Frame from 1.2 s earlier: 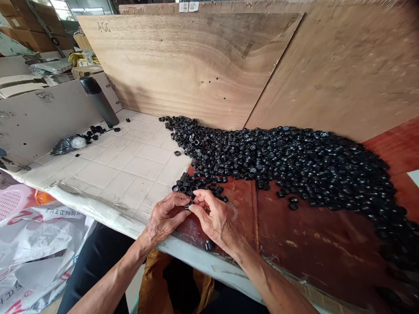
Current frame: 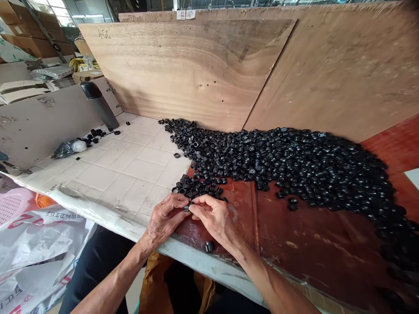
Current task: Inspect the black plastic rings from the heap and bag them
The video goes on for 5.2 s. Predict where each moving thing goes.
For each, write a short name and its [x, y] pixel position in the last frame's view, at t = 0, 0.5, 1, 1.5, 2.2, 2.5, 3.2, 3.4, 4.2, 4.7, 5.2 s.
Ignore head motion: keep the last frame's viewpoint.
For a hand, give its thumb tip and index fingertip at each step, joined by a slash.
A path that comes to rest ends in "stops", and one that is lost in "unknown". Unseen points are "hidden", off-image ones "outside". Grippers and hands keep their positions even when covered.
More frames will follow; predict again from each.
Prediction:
black plastic ring: [188, 207] [188, 206] [186, 203] [188, 206] [188, 205] [189, 211] [205, 234] stops
left hand: [188, 211]/[188, 207] [188, 212]/[188, 205] [186, 208]/[186, 202] [188, 211]/[188, 203] [188, 211]/[190, 205] [190, 218]/[193, 214] unknown
right hand: [189, 206]/[191, 206] [193, 207]/[188, 206] [190, 206]/[200, 222] [194, 206]/[193, 211] [195, 206]/[192, 213] [196, 205]/[203, 219] [201, 217]/[200, 219] [201, 218]/[203, 221] [198, 205]/[194, 202] stops

